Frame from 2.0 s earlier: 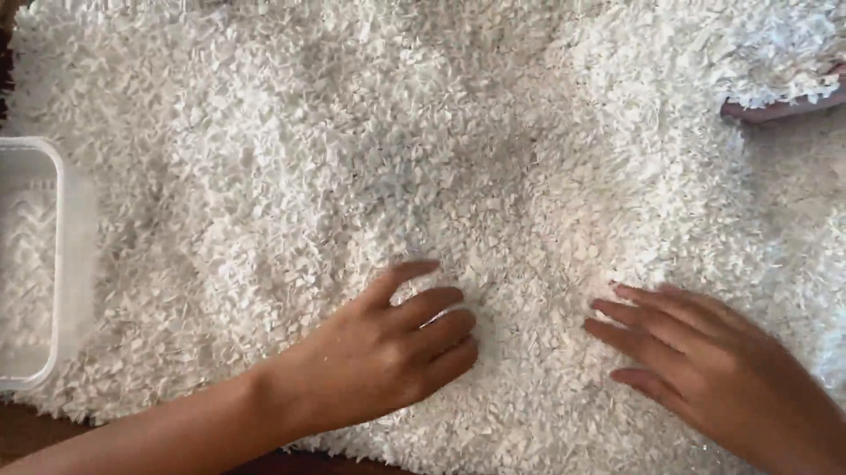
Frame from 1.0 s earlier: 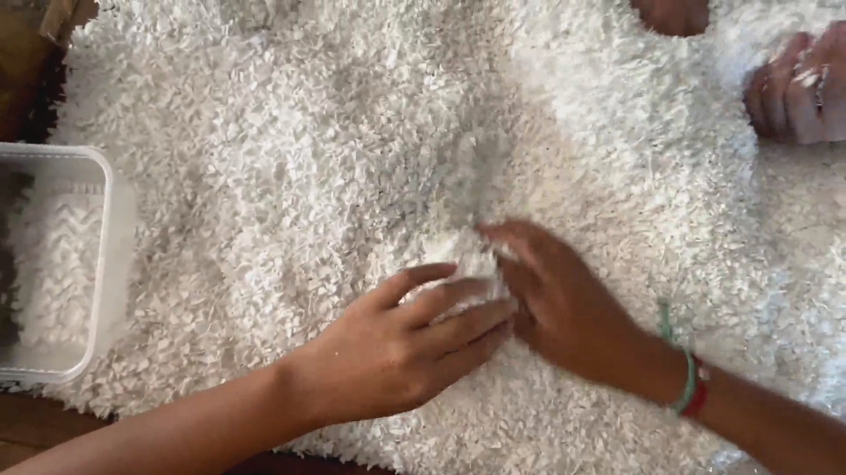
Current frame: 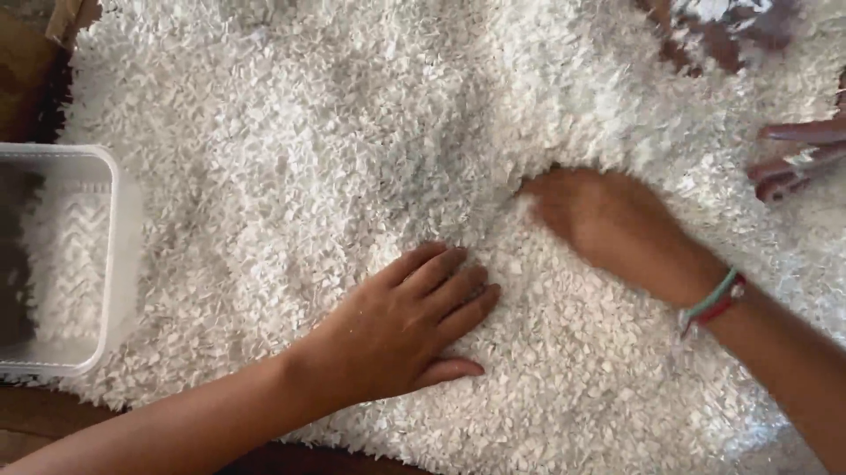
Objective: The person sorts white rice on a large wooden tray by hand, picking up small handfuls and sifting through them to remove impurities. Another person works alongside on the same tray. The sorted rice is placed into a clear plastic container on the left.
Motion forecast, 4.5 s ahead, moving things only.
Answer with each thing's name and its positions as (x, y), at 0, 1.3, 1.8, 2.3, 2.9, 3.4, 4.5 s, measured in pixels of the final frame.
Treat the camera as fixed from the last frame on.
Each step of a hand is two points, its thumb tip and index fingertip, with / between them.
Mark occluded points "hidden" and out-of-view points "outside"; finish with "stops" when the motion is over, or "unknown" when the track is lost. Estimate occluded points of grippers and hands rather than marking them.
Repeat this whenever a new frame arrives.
pile of white rice-like flakes: (476, 224) (466, 225) (474, 218) (481, 212) (470, 208) (461, 217) (444, 198)
left hand: (489, 381)/(495, 291) (491, 377)/(497, 287) (490, 380)/(497, 292) (491, 383)/(497, 293) (488, 386)/(494, 294) (485, 384)/(493, 293) (570, 210)/(553, 141)
right hand: (528, 204)/(527, 205) (544, 308)/(549, 293) (535, 289)/(550, 276) (516, 252)/(547, 263) (507, 132)/(496, 122) (559, 314)/(528, 267) (677, 438)/(637, 353)

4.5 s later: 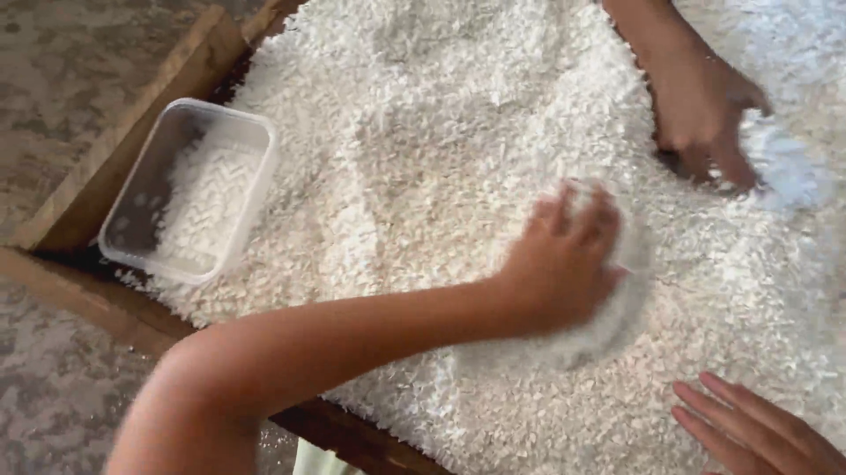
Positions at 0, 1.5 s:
pile of white rice-like flakes: (516, 231) (560, 260)
left hand: (628, 265)/(621, 206) (497, 182)/(515, 173)
right hand: outside/(668, 411) (654, 366)/(643, 343)

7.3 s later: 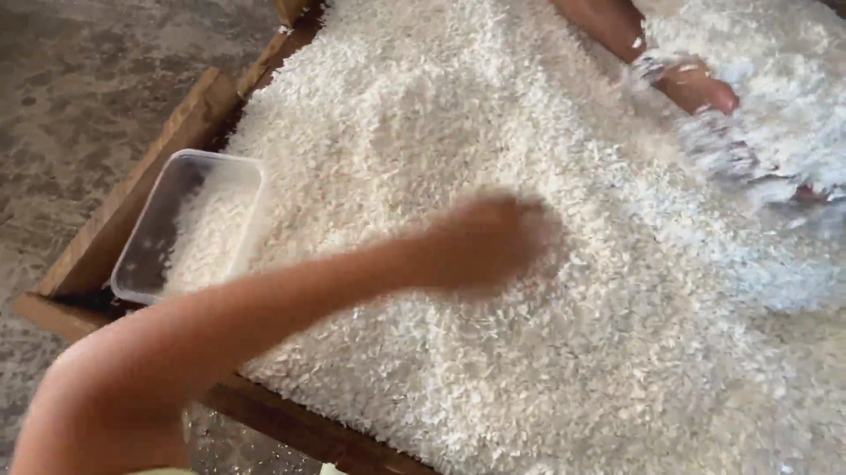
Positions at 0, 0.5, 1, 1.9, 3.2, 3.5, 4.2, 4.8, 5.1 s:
pile of white rice-like flakes: (529, 237) (528, 248) (640, 287) outside (618, 349) (618, 349) (618, 349) (580, 319) (561, 311)
left hand: (511, 242)/(515, 244) (514, 239)/(554, 209) (572, 324)/(588, 314) outside (627, 443)/(656, 448) (544, 347)/(565, 351) (600, 368)/(621, 354) (571, 380)/(602, 357) (535, 346)/(561, 316)

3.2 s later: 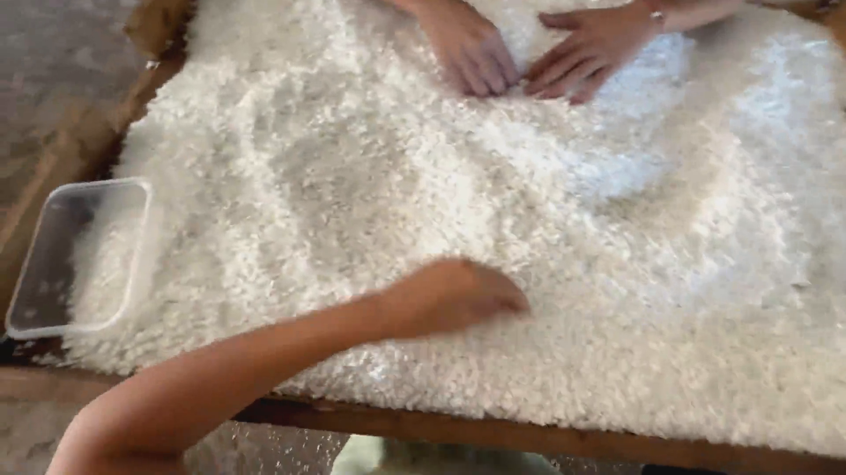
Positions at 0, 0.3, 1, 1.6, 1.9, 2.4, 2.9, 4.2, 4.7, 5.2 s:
pile of white rice-like flakes: (463, 224) (463, 224) (463, 224) (449, 227) (436, 229) (434, 223) (424, 236) (456, 259) (450, 261) (443, 254)
left hand: (507, 313)/(530, 310) (423, 257)/(441, 256) (466, 256)/(484, 243) (462, 285)/(484, 259) (422, 263)/(440, 235) (409, 237)/(419, 218) (468, 259)/(489, 253) (449, 272)/(429, 270) (462, 242)/(467, 253) (482, 192)/(488, 206)

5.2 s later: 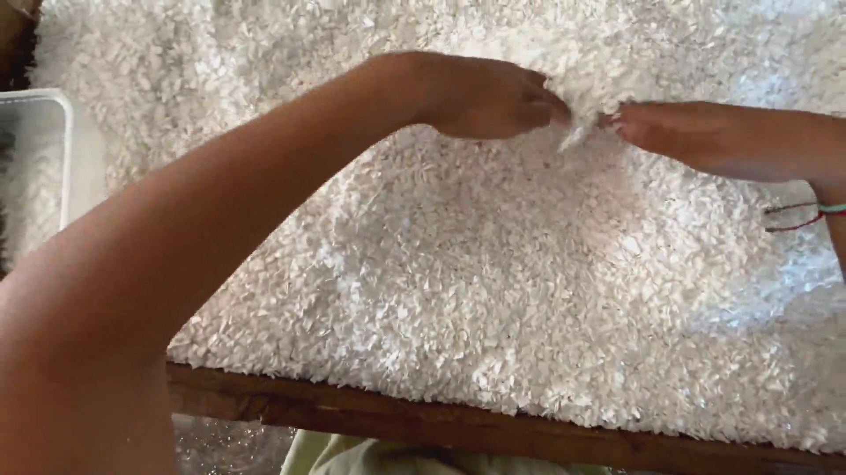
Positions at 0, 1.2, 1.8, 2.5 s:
pile of white rice-like flakes: (489, 198) (496, 165) (498, 177) (474, 178)
left hand: (561, 114)/(556, 133) (536, 277)/(531, 240) (507, 293)/(525, 264) (473, 256)/(474, 244)
right hand: (626, 140)/(588, 129) (591, 280)/(561, 246) (585, 296)/(566, 261) (588, 293)/(575, 276)

